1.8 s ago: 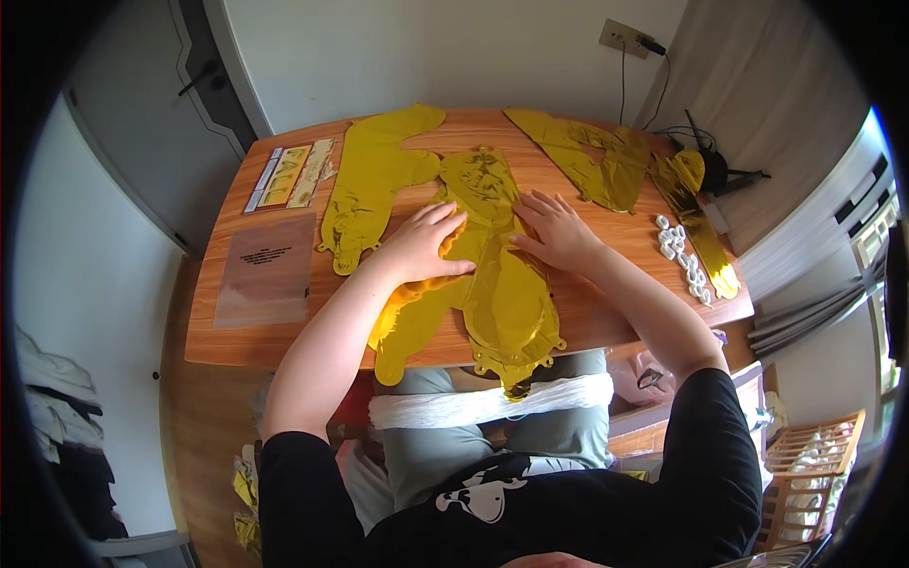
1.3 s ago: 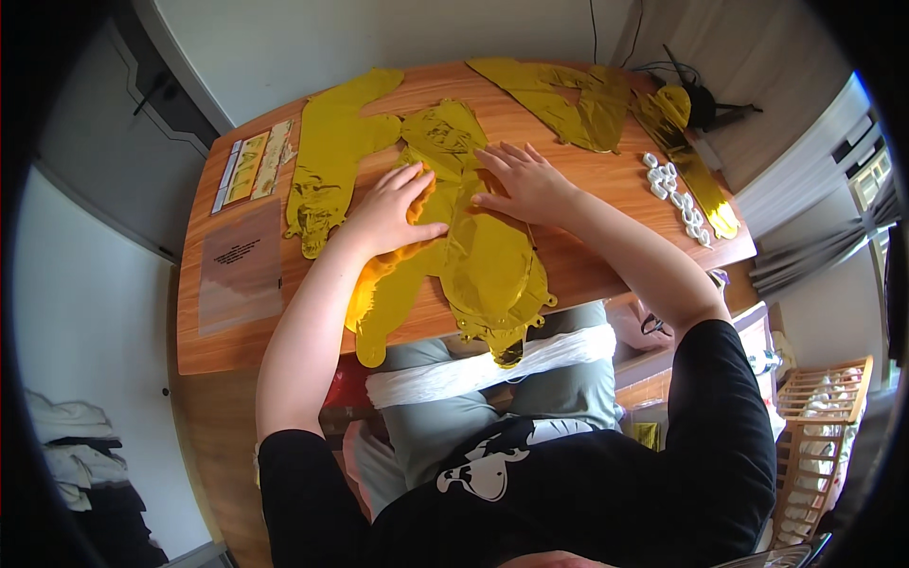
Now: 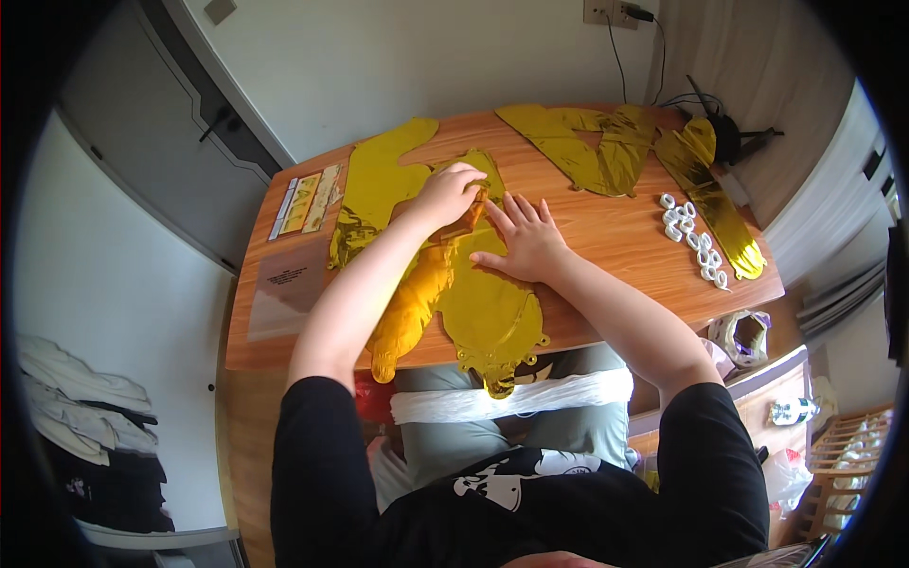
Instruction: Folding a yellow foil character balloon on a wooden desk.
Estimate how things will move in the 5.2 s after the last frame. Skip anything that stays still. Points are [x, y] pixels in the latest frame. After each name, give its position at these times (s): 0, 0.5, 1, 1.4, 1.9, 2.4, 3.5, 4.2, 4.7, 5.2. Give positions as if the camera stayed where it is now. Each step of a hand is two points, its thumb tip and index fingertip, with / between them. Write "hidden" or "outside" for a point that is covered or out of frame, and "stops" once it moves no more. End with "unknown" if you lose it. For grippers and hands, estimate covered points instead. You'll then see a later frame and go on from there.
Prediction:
left hand: [480, 186]/[486, 177] [498, 173]/[495, 168] [504, 182]/[499, 175] [507, 181]/[504, 171] [514, 273]/[510, 268] [514, 318]/[523, 299] [460, 303]/[474, 290] [447, 326]/[467, 321] [480, 306]/[494, 300] [489, 318]/[482, 279]

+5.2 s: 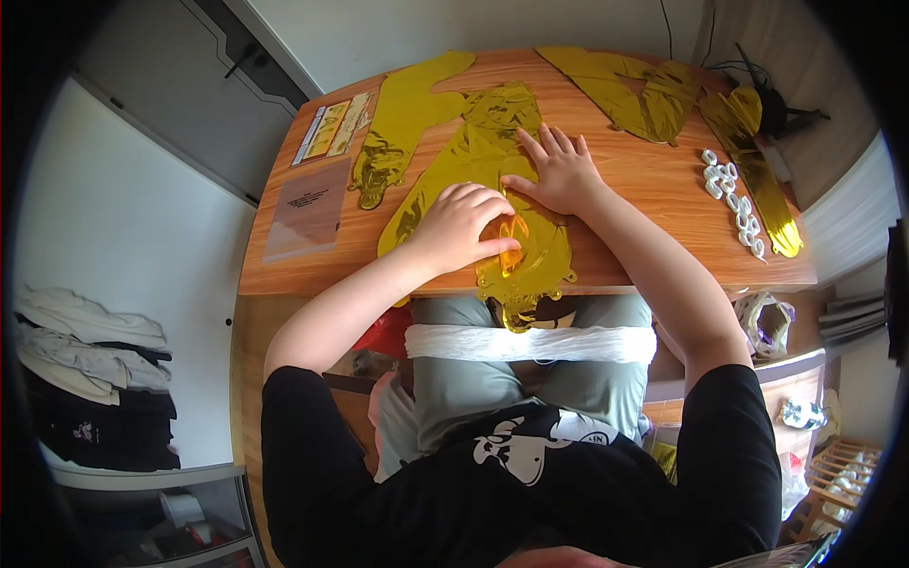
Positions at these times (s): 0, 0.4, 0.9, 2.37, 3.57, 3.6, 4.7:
gold foil letter balloon: [494, 182] [499, 192] [502, 196] [492, 190] [519, 193] stops
left hand: [512, 249]/[508, 208] [512, 256]/[500, 171] [515, 274]/[504, 171] [384, 211]/[376, 200] [488, 184]/[486, 138] [489, 183]/[486, 137] [502, 196]/[509, 143]
right hand: [505, 182]/[524, 128] [504, 189]/[524, 128] [503, 197]/[524, 128] [502, 202]/[525, 127] [538, 173]/[522, 130] [539, 172]/[522, 130] [548, 173]/[541, 137]

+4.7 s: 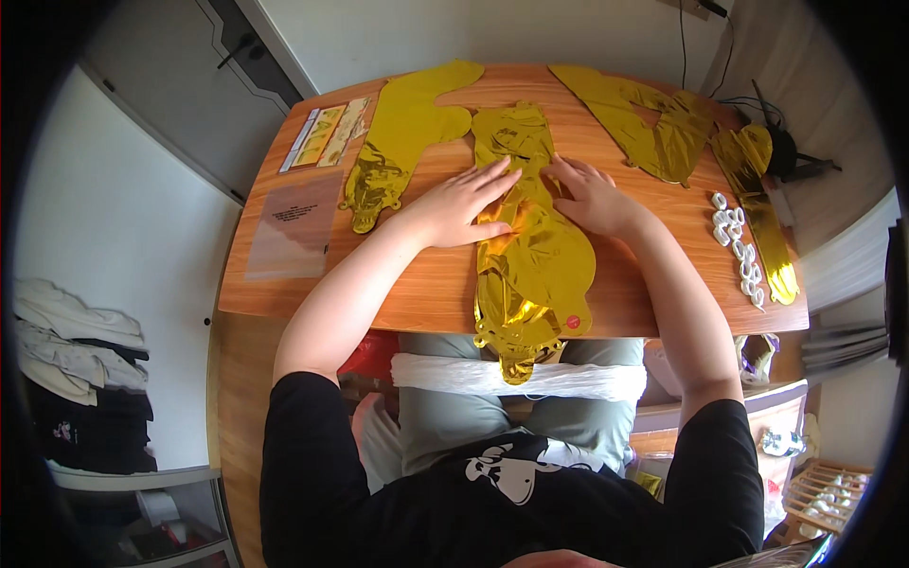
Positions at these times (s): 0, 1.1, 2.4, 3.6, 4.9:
left hand: [502, 228]/[514, 171] [513, 238]/[526, 185] [480, 160]/[476, 120] [492, 201]/[495, 147] [522, 260]/[533, 193]
right hand: [552, 206]/[547, 166] [523, 275]/[496, 263] [504, 299]/[474, 279] [502, 299]/[488, 282] [552, 206]/[549, 179]

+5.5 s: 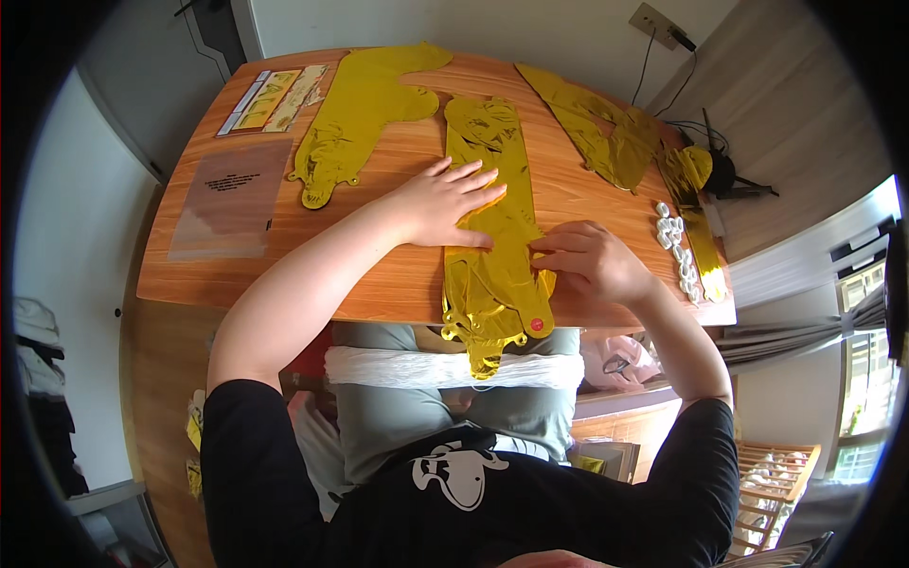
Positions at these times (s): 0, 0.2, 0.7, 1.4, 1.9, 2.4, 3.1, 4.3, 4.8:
gold foil letter balloon: [500, 227] [502, 227] [491, 228] [491, 220] [483, 223] [486, 224] [493, 231] [503, 279] [498, 274]
right hand: [565, 271]/[543, 264] [557, 265]/[535, 260] [507, 261]/[501, 243] [502, 280]/[500, 269] [491, 284]/[498, 243] [483, 309]/[499, 215] [545, 269]/[531, 249] [531, 326]/[514, 298] [534, 327]/[513, 300]

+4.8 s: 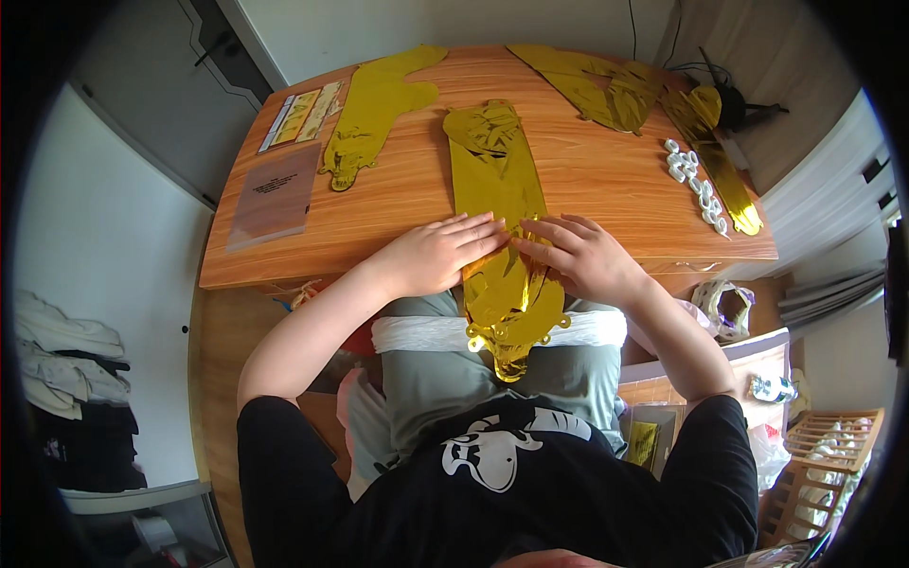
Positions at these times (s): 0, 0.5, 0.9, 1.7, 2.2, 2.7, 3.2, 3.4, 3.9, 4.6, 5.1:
gold foil letter balloon: [507, 220] [509, 229] [509, 228] [503, 183] [496, 178] [502, 193] [504, 228] [507, 227] [500, 177] stops
left hand: [468, 264]/[502, 235] [463, 261]/[501, 236] [464, 266]/[502, 235] [487, 256]/[464, 245] [480, 234]/[451, 168] [480, 259]/[474, 215] [474, 264]/[491, 253] [475, 261]/[492, 251] [488, 227]/[459, 215] [475, 239]/[464, 211] [469, 270]/[465, 237]
right hand: [551, 268]/[520, 238] [564, 267]/[539, 235] [548, 277]/[528, 258] [545, 236]/[538, 220] [530, 212]/[529, 193] [546, 249]/[541, 223] [545, 278]/[532, 255] [545, 275]/[531, 248] [536, 222]/[542, 192] [533, 223]/[542, 181] [535, 222]/[543, 181]

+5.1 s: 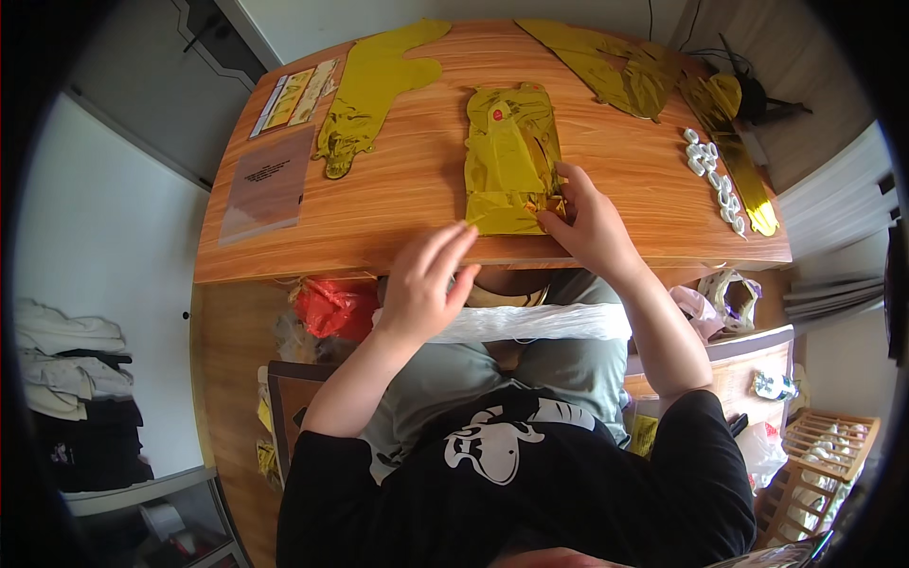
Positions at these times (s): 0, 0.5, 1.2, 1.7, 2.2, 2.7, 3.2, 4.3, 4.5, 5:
gold foil letter balloon: [511, 162] [508, 162] [508, 164] [508, 163] [507, 161] [506, 160] [507, 158] [516, 205] [514, 206] [512, 170]
left hand: [474, 266]/[470, 231] [448, 267]/[458, 233] [461, 272]/[465, 236] [451, 260]/[456, 230] [469, 232]/[455, 225] [468, 234]/[450, 232] [469, 237]/[454, 224] [462, 261]/[459, 256] [461, 265]/[456, 259] [470, 247]/[455, 239]
right hand: [546, 213]/[555, 169] [544, 214]/[556, 168] [544, 214]/[555, 166] [545, 211]/[556, 166] [541, 209]/[555, 161] [538, 210]/[552, 161] [540, 210]/[552, 162] [560, 274]/[545, 254] [560, 280]/[547, 253] [546, 236]/[553, 198]

